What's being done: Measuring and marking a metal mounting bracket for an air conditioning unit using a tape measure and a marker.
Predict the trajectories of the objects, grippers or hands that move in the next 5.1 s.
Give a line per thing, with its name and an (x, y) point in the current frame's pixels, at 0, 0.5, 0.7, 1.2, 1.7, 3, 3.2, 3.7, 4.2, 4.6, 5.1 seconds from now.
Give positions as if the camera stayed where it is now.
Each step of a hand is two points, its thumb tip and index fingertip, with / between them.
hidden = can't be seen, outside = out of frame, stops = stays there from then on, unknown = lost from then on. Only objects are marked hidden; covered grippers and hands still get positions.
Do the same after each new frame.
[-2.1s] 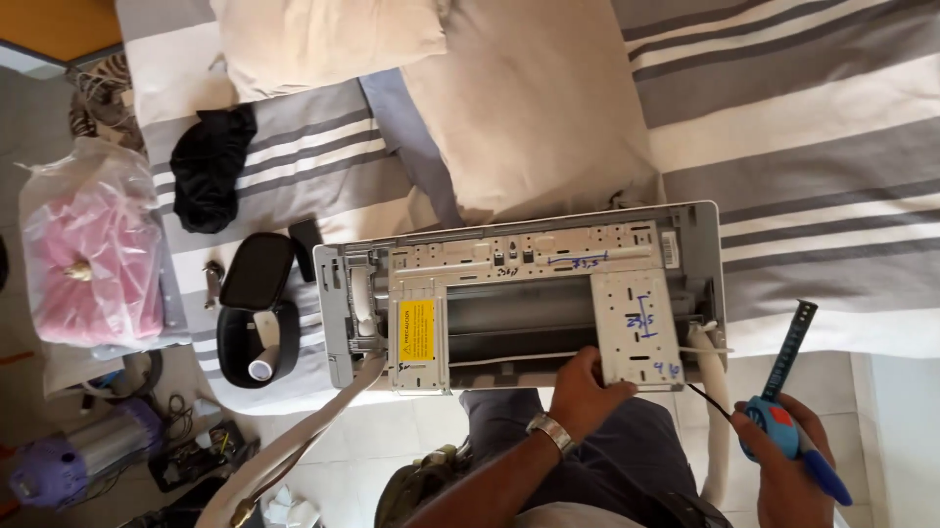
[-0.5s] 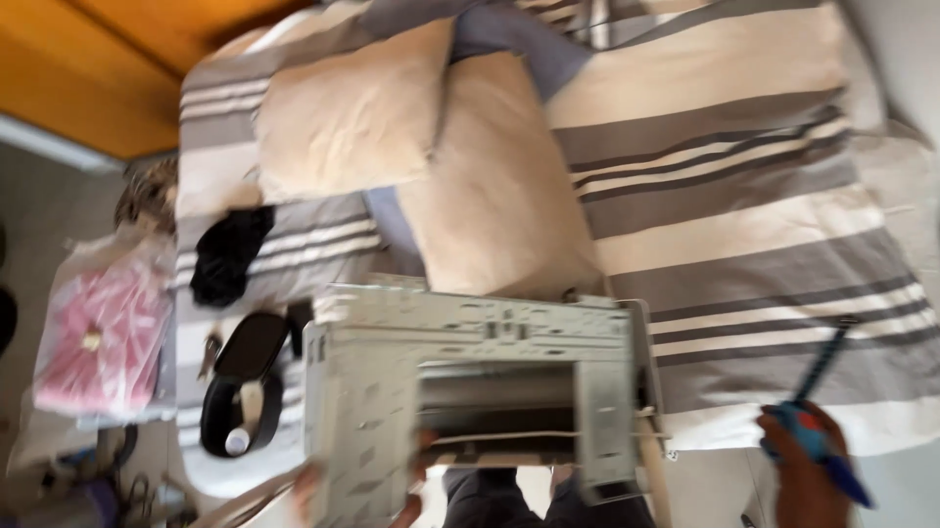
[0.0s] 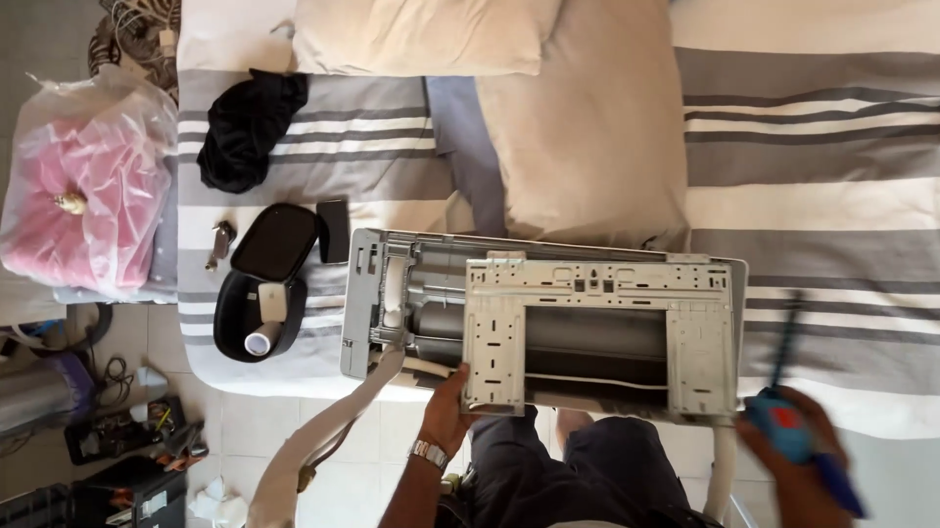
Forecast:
blue tape measure: (775, 421) (512, 430) (479, 462) (437, 439) (436, 427) stops
blue and grey marker: (830, 474) (535, 450) (530, 458) (495, 396) (477, 390) (485, 393) (494, 396) (490, 395) (501, 395) (526, 387) (523, 385)
left hand: (464, 363)/(477, 362) (510, 434)/(505, 400) (482, 427)/(479, 429) (444, 401)/(447, 389) (444, 390)/(452, 383) stops
right hand: (740, 425)/(780, 388) (501, 471)/(515, 401) (493, 460)/(495, 420) (463, 379)/(464, 376) (451, 375)/(455, 376) (458, 377)/(464, 381) (465, 379)/(471, 380) (464, 378)/(471, 380) (470, 378)/(476, 380) (496, 369)/(500, 367) (495, 368)/(498, 364)

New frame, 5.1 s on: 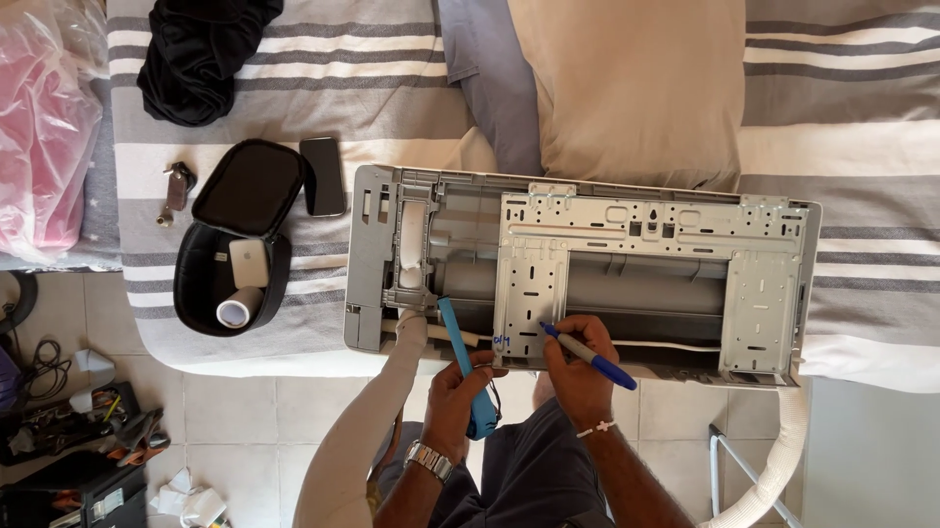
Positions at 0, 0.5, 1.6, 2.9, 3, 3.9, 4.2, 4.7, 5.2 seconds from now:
blue and grey marker: (589, 356) (583, 359) (559, 367) (592, 336) (592, 347) (567, 336) (568, 340) (571, 338) (577, 340)
right hand: (550, 337)/(556, 332) (546, 339)/(552, 332) (522, 354)/(532, 351) (553, 318)/(562, 319) (550, 327)/(560, 330) (531, 313)/(540, 312) (532, 315)/(541, 315) (538, 313)/(546, 313) (545, 316)/(551, 317)

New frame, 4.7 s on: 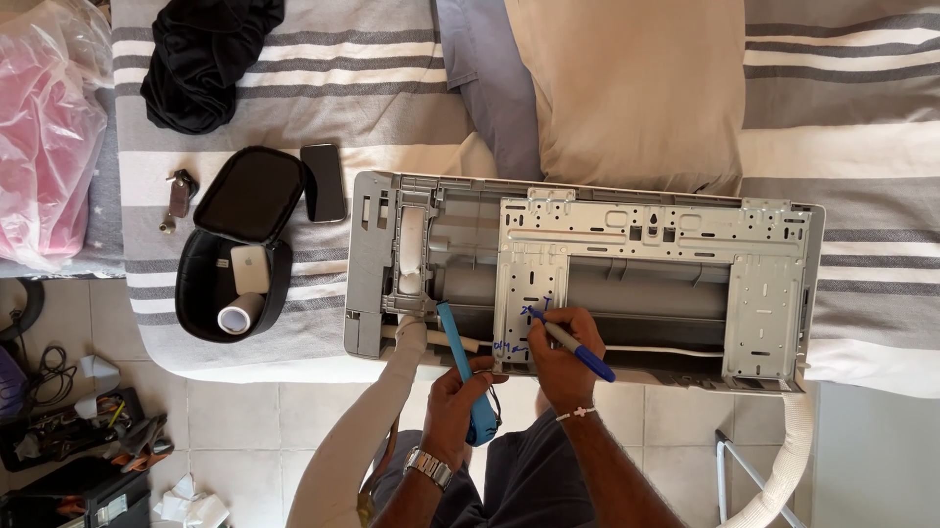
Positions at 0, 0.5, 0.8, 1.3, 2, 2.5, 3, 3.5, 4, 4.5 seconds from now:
blue and grey marker: (571, 345) (577, 347) (580, 342) (578, 349) (604, 372) (667, 370) (774, 317) (756, 271) (812, 275) (840, 286)
right hand: (538, 319)/(546, 319) (544, 323)/(550, 324) (544, 316)/(554, 317) (542, 321)/(550, 323) (561, 345)/(570, 346) (623, 341)/(634, 337) (724, 282)/(741, 280) (715, 244)/(726, 244) (768, 249)/(784, 250) (790, 257)/(807, 258)

